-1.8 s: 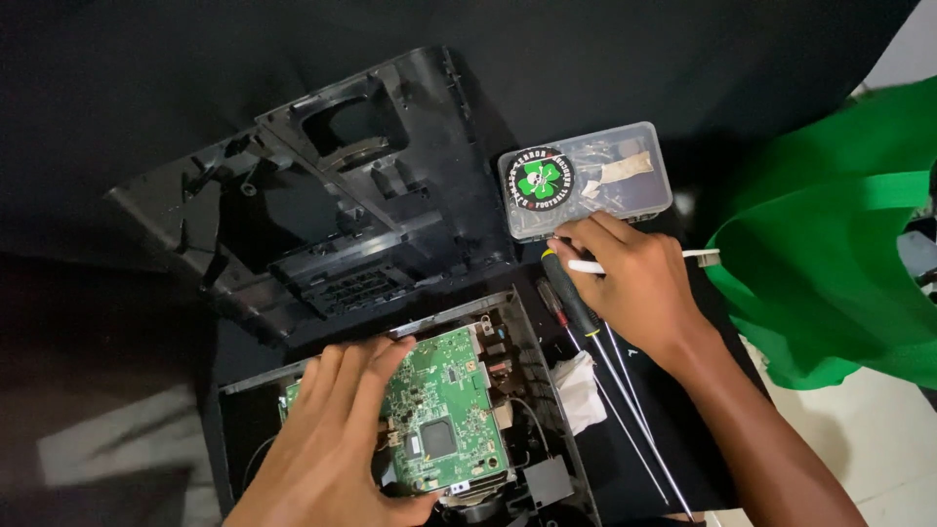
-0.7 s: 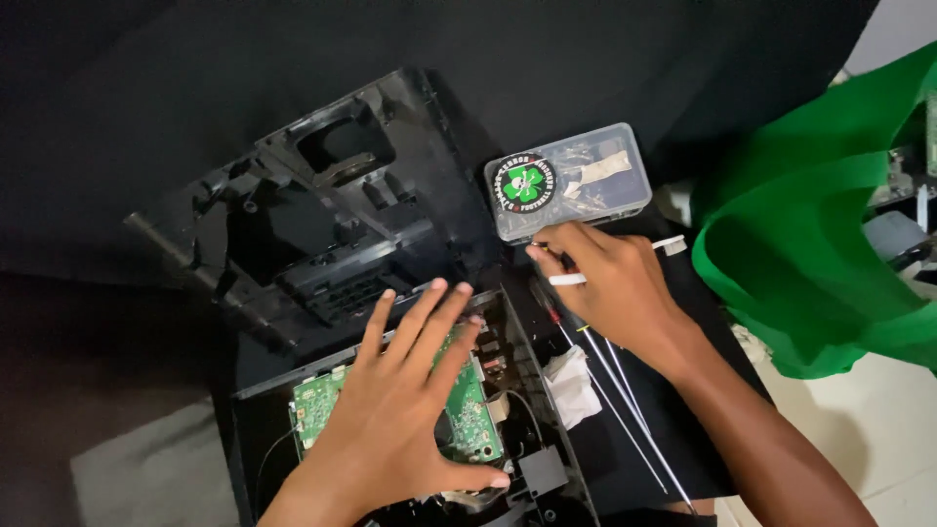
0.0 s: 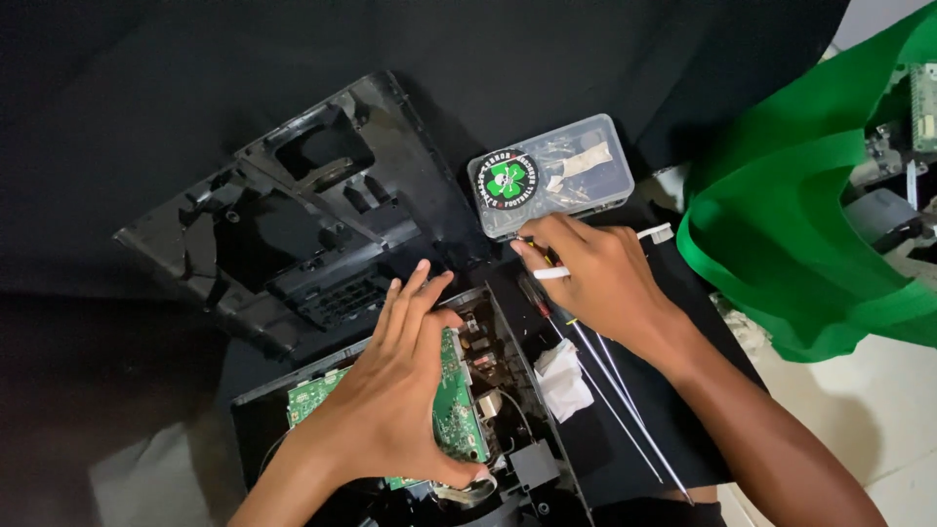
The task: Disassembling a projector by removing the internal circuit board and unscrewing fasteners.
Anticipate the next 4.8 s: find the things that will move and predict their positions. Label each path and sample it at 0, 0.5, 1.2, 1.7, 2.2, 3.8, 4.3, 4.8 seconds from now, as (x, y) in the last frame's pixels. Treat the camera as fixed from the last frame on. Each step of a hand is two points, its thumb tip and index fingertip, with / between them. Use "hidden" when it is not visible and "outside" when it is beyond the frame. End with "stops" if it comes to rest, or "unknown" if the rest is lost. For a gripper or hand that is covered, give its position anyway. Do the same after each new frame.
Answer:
green circuit board with metal backing plate: (451, 403) (451, 403) (387, 431) (398, 407) (353, 461) hidden hidden outside
pink and white toothbrush: (600, 255) (607, 253) (579, 420) (509, 385) (481, 430) (462, 363) (508, 347) (475, 372)
left hand: (492, 480)/(462, 345) (405, 502)/(344, 369) (378, 475)/(329, 412) (355, 451)/(310, 416) (319, 474)/(265, 431) unknown
right hand: (520, 247)/(531, 243) (532, 241)/(538, 235) (516, 410)/(501, 408) (452, 359)/(446, 354) (430, 404)/(423, 402) (411, 366)/(408, 370) (450, 353)/(457, 344) (407, 368)/(442, 386)

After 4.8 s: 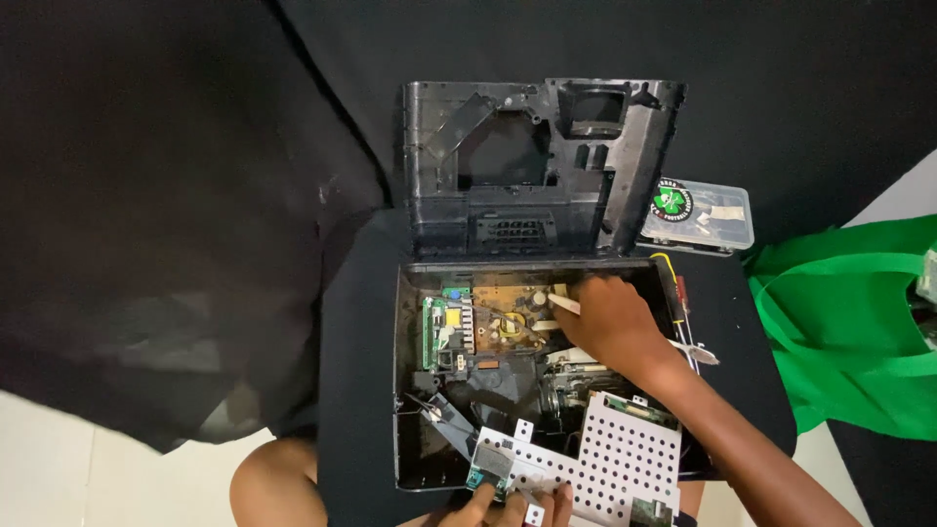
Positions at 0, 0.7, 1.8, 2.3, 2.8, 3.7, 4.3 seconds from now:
green circuit board with metal backing plate: (603, 465) (611, 472) hidden hidden (587, 465) (614, 305) (612, 338)
pink and white toothbrush: (632, 329) (634, 334) (718, 314) (713, 313) (721, 315) (768, 350) (797, 365)
left hand: (527, 503)/(568, 495) outside/(567, 490) unknown
right hand: (554, 311)/(592, 334) (562, 318)/(597, 340) (694, 302)/(707, 324) (683, 300)/(683, 293) (683, 298)/(681, 290) (729, 331)/(729, 322) (769, 350)/(749, 338)

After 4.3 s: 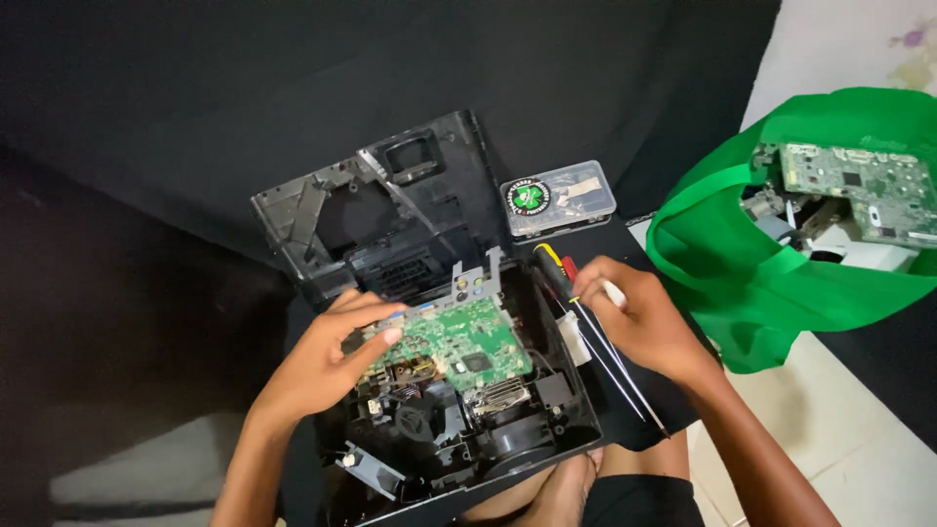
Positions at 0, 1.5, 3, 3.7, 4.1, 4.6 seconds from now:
pink and white toothbrush: (621, 300) (634, 296) (658, 297) (628, 294) (616, 281) (609, 296)
left hand: (392, 332)/(416, 307) (452, 371)/(450, 294) (397, 365)/(444, 310) (432, 375)/(445, 308) (450, 387)/(436, 316) (367, 374)/(345, 317)
right hand: (596, 296)/(574, 292) (611, 288)/(596, 304) (636, 293)/(622, 306) (601, 282)/(592, 291) (567, 285)/(578, 292) (555, 302)/(561, 304)

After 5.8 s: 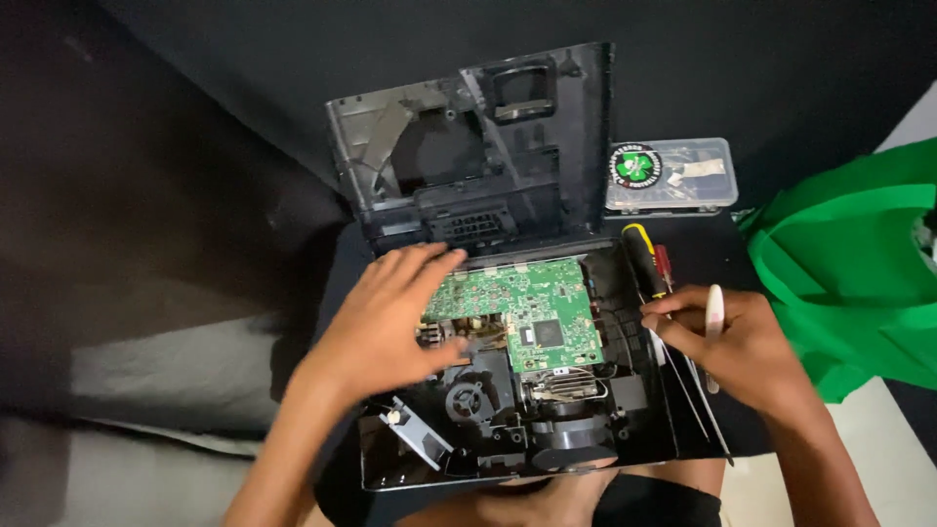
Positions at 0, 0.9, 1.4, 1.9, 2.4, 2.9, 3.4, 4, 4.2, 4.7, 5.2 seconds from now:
pink and white toothbrush: (713, 332) (732, 346) (702, 342) (685, 273) (722, 237) (755, 256) (727, 269) (710, 261) (713, 255) (706, 257) (731, 295)
small metal screw: hidden hidden hidden hidden (626, 245) (654, 254) (628, 349) (592, 336) (585, 342) (578, 348) (572, 345)
left hand: (464, 345)/(460, 252) (513, 388)/(536, 340) (519, 379)/(535, 341) (473, 324)/(534, 284) (621, 264)/(627, 246) (651, 267)/(650, 265) (624, 358)/(626, 351) (581, 342)/(593, 334) (576, 343)/(589, 335) (570, 349)/(580, 342) (564, 346)/(575, 342)
right hand: (653, 321)/(647, 317) (663, 330)/(659, 327) (635, 335)/(629, 331) (607, 279)/(598, 272) (639, 245)/(633, 237) (672, 246)/(649, 230) (688, 268)/(697, 253) (669, 282)/(677, 281) (671, 282)/(669, 265) (668, 283)/(666, 262) (708, 279)/(715, 274)

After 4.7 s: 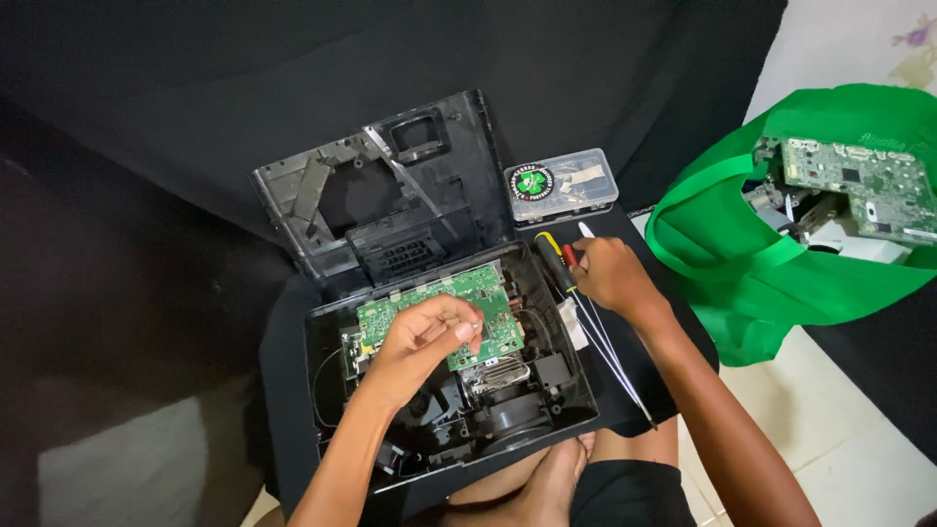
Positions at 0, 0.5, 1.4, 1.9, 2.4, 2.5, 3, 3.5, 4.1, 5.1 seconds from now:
pink and white toothbrush: (593, 240) (622, 269) (606, 283) stops
long red-handled screwdriver: (581, 287) (581, 287) (641, 269) (669, 360) (647, 361) (645, 362) (656, 368) (662, 390) (658, 421) (648, 360)
small metal screw: (477, 325) (473, 324) (473, 326) (505, 343) (505, 344) (504, 345) (506, 339) (506, 338) (506, 343) (508, 329)
left hand: (471, 327)/(478, 320) (467, 326)/(475, 321) (465, 327)/(474, 322) (493, 345)/(508, 342) (494, 345)/(506, 342) (493, 343)/(505, 341) (496, 341)/(507, 338) (497, 340)/(508, 342) (496, 340)/(507, 346) (489, 327)/(507, 323)
right hand: (575, 270)/(573, 254) (610, 261)/(615, 256) (664, 241)/(675, 244) (727, 366)/(721, 354) (704, 371)/(697, 360) (701, 372)/(701, 359) (709, 383)/(716, 367) (710, 411)/(722, 396) (699, 449)/(703, 450) (695, 379)/(700, 363)

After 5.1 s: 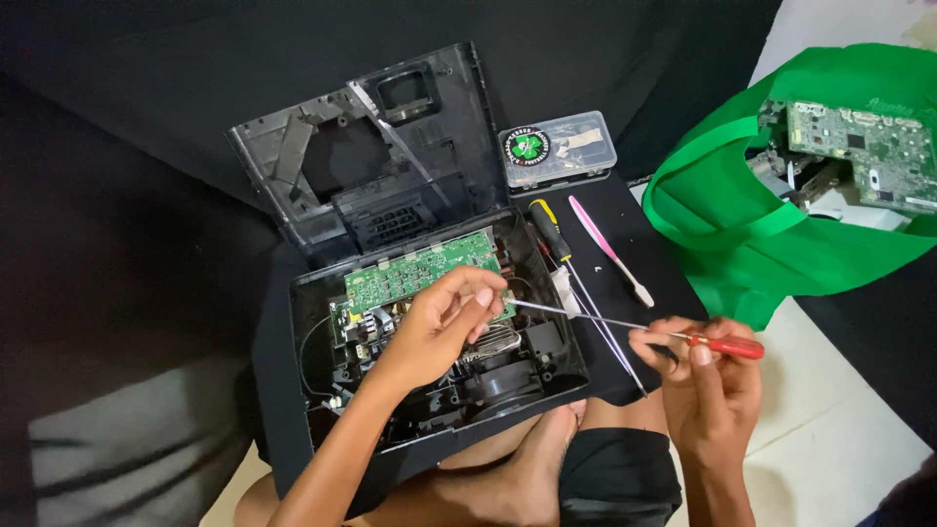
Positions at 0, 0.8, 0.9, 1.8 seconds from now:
long red-handled screwdriver: (651, 329) (582, 215) (579, 211) (503, 172)
left hand: (486, 295)/(506, 292) (502, 301)/(492, 264) stops
right hand: (697, 350)/(704, 334) (590, 219)/(590, 211) (584, 217)/(583, 208) (495, 188)/(502, 174)

